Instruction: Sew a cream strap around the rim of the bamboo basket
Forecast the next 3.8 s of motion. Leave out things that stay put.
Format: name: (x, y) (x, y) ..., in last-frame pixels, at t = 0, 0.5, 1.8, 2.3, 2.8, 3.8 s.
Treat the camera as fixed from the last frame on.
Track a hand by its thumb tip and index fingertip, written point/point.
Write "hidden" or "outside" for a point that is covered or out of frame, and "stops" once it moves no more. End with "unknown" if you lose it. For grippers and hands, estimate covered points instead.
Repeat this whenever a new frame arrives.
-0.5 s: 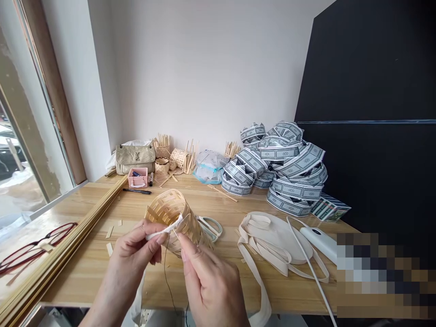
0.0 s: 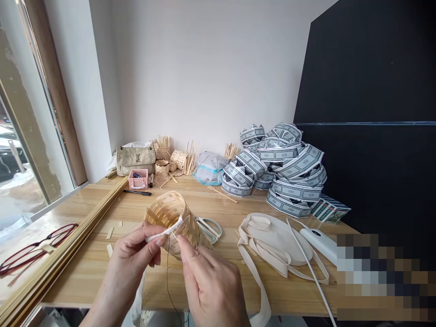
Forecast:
small woven bamboo basket: (173, 221) (162, 212) (175, 227) stops
cream fabric strap: (167, 231) (177, 233) (191, 251) (189, 249) (189, 259) (189, 252)
needle with dark thread: (174, 234) (179, 239) (189, 260) (188, 264) (190, 266) (182, 266)
left hand: (166, 237)/(169, 234) (165, 242)/(175, 238) (175, 260)/(182, 257) (173, 258)/(182, 253) (175, 263)/(185, 257) (171, 260)/(183, 254)
right hand: (190, 252)/(176, 235) (194, 257)/(177, 242) (192, 259)/(179, 264) (198, 266)/(188, 245) (197, 262)/(183, 252) (183, 262)/(182, 243)

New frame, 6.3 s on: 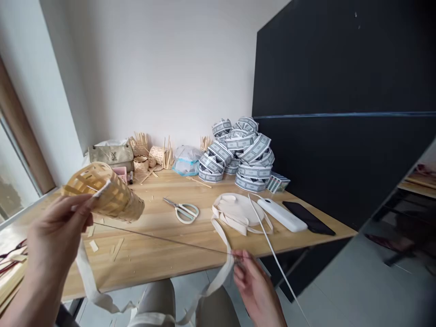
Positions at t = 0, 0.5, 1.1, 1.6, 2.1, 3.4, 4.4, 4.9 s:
small woven bamboo basket: hidden hidden (143, 208) (148, 217) (150, 218) (118, 201) (124, 212) (112, 208)
cream fabric strap: hidden hidden (158, 226) (126, 240) (163, 237) (132, 212) (137, 229) (124, 219)
needle with dark thread: (204, 248) (194, 262) (146, 217) (153, 230) (158, 199) (175, 225) (215, 207) (247, 216)
right hand: (242, 252)/(238, 256) (223, 280)/(225, 279) (172, 216)/(167, 225) (160, 230)/(162, 241) (163, 200)/(161, 216) (270, 199)/(274, 204) (227, 193)/(239, 217) (264, 210)/(274, 222)

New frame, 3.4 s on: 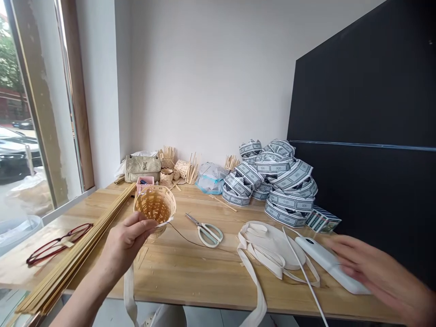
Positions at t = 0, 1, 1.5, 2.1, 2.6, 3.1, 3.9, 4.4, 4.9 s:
small woven bamboo basket: (155, 209) (160, 221) (149, 214) (152, 226) (173, 231) (177, 237) (186, 254) (188, 261) (190, 261)
cream fabric strap: (166, 222) (170, 240) (159, 228) (151, 216) (183, 261) (186, 270) (192, 282) (194, 288) (194, 294)
needle with dark thread: (198, 243) (252, 236) (286, 253) (263, 265) (205, 267) (198, 276) (192, 270) (192, 275) (192, 277)
left hand: (151, 225)/(158, 227) (155, 241)/(163, 245) (143, 230)/(151, 233) (143, 222)/(147, 225) (159, 265)/(172, 263) (163, 276)/(175, 275) (176, 274)/(192, 282) (182, 278)/(193, 290) (182, 281)/(197, 292)
right hand: (318, 238)/(323, 246) (268, 223)/(281, 253) (310, 251)/(325, 270) (284, 258)/(281, 256) (223, 251)/(205, 266) (204, 254)/(206, 279) (200, 248)/(206, 271) (200, 265)/(204, 278) (202, 265)/(206, 280)

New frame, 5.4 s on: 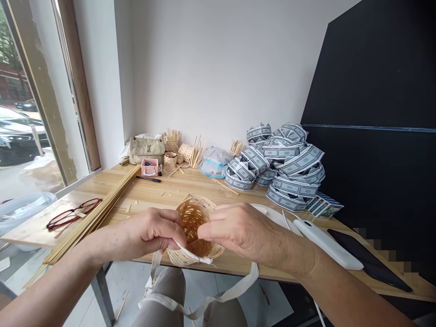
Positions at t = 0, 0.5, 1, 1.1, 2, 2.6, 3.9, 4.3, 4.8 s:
small woven bamboo basket: (193, 229) (194, 228) (194, 229) (194, 230) (191, 235) (188, 236) (179, 211) (179, 207) (181, 205)
cream fabric strap: (195, 256) (196, 255) (196, 259) (196, 260) (191, 269) (189, 269) (188, 232) (187, 234) (183, 230)
needle with dark thread: (193, 242) (195, 243) (195, 244) (196, 245) (188, 253) (187, 255) (181, 245) stops
left hand: (184, 247)/(192, 257) (185, 245)/(192, 258) (185, 248)/(198, 262) (184, 248)/(198, 264) (179, 256)/(187, 272) (178, 256)/(189, 272) (178, 224)/(191, 234) (178, 228)/(194, 236) (182, 225)/(195, 233)
right hand: (205, 232)/(208, 246) (204, 233)/(212, 247) (206, 231)/(216, 246) (206, 229)/(217, 245) (196, 234)/(200, 251) (197, 238)/(197, 256) (186, 231)/(192, 236) (186, 234)/(184, 228) (185, 228)/(181, 227)

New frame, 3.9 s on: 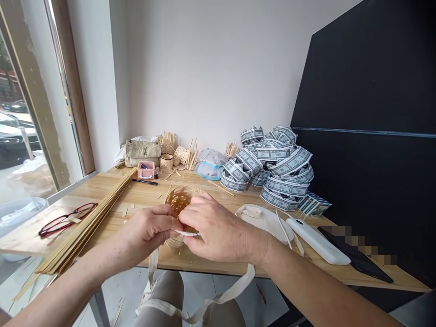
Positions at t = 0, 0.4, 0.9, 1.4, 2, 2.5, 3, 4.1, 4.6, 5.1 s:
small woven bamboo basket: (177, 213) (178, 209) (179, 208) (180, 206) (171, 204) (172, 207) (173, 215) (152, 197) (150, 194) (165, 200)
cream fabric strap: (187, 233) (186, 236) (182, 232) (181, 229) (181, 225) (180, 224) (179, 228) (164, 205) (162, 201) (177, 211)
needle with dark thread: (180, 247) (179, 250) (178, 248) (177, 246) (183, 235) (193, 239) (181, 232) hidden hidden hidden
left hand: (177, 227)/(189, 236) (177, 231)/(192, 238) (180, 227)/(193, 234) (173, 228)/(190, 220) (165, 225)/(177, 221) (166, 226)/(177, 221) (170, 227)/(179, 223) (153, 214)/(161, 210) (151, 211)/(159, 207) (162, 222)/(172, 216)
right hand: (184, 233)/(190, 238) (185, 236)/(183, 230) (184, 230)/(180, 229) (195, 224)/(182, 217) (183, 243)/(188, 260) (204, 239)/(203, 240) (182, 244)/(171, 237) unknown

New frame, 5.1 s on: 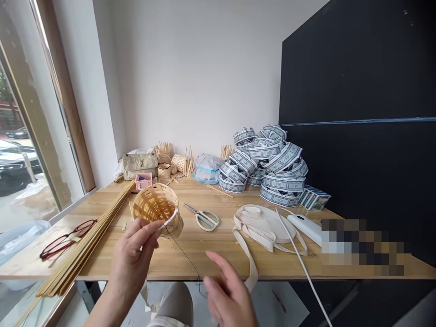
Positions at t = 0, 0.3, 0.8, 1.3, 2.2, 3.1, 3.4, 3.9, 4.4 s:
small woven bamboo basket: (158, 210) (157, 211) (150, 208) (172, 230) (170, 221) (178, 227) (176, 225) (179, 228) (181, 228)
cream fabric strap: (170, 220) (169, 224) (164, 221) (161, 224) (168, 229) (198, 248) (192, 244) (195, 249) (194, 256)
needle with dark thread: hidden (173, 252) (183, 252) (195, 252) (170, 235) (193, 266) (191, 263) (194, 262) hidden
left hand: (156, 231)/(166, 225) (154, 235)/(165, 228) (152, 230)/(160, 226) (160, 230)/(162, 230) (164, 235)/(167, 233) (178, 256)/(189, 254) (177, 255)/(185, 253) (182, 259)/(189, 256) (183, 260)/(192, 259)

